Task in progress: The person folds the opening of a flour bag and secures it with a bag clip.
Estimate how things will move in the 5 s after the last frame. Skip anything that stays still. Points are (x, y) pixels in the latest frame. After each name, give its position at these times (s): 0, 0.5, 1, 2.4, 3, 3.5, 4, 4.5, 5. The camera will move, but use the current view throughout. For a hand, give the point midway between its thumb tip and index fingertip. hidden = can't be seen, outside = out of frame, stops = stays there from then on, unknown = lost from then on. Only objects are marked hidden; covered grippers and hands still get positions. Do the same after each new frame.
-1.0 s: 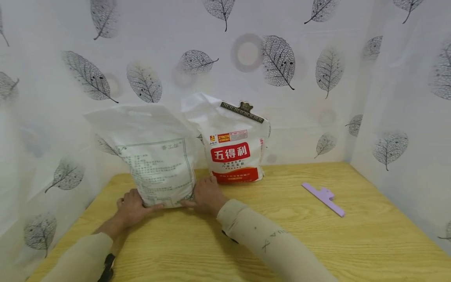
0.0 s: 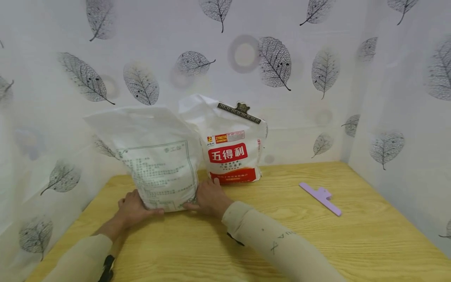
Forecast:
white flour bag with green print: (156, 159) (159, 160) (162, 160) (172, 161) (175, 160) (178, 160) (181, 160) (184, 160) (187, 160)
left hand: (159, 200) (162, 201) (165, 202) (174, 203) (177, 202) (179, 203) (181, 202) (184, 203) (187, 203)
right hand: (190, 198) (192, 198) (195, 199) (205, 202) (208, 201) (211, 202) (214, 202) (216, 202) (218, 201)

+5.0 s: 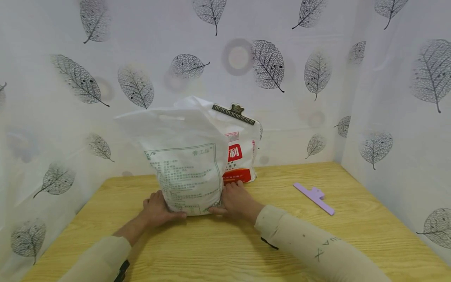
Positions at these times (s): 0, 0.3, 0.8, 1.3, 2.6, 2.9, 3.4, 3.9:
white flour bag with green print: (183, 161) (185, 162) (189, 161) (194, 161) (206, 161) (209, 162) (214, 162) (219, 161)
left hand: (183, 204) (185, 205) (188, 205) (193, 206) (200, 207) (203, 207) (208, 207) (212, 206)
right hand: (214, 201) (216, 201) (216, 199) (221, 199) (230, 200) (234, 201) (240, 202) (246, 202)

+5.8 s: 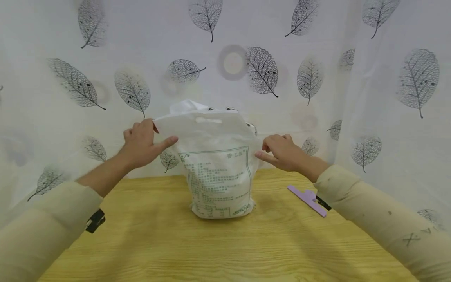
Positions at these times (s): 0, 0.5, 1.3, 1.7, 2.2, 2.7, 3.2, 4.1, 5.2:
left hand: (168, 133) (186, 114) (228, 125) (220, 135) (213, 138) (206, 122) (212, 122) (214, 129) (215, 128)
right hand: (260, 154) (253, 145) (249, 145) (250, 151) (250, 153) (247, 152) (255, 157) (297, 181) (300, 186)

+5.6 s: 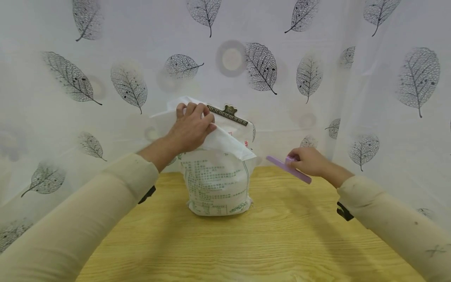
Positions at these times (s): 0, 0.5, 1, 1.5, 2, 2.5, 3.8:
purple bag clip: (290, 168) (268, 136) (246, 116) (232, 118) (233, 136) (236, 139) (233, 143)
left hand: (213, 126) (213, 126) (213, 126) (214, 126) (213, 126) (213, 126) (208, 117)
right hand: (287, 161) (274, 136) (255, 115) (242, 118) (242, 135) (242, 138) (235, 134)

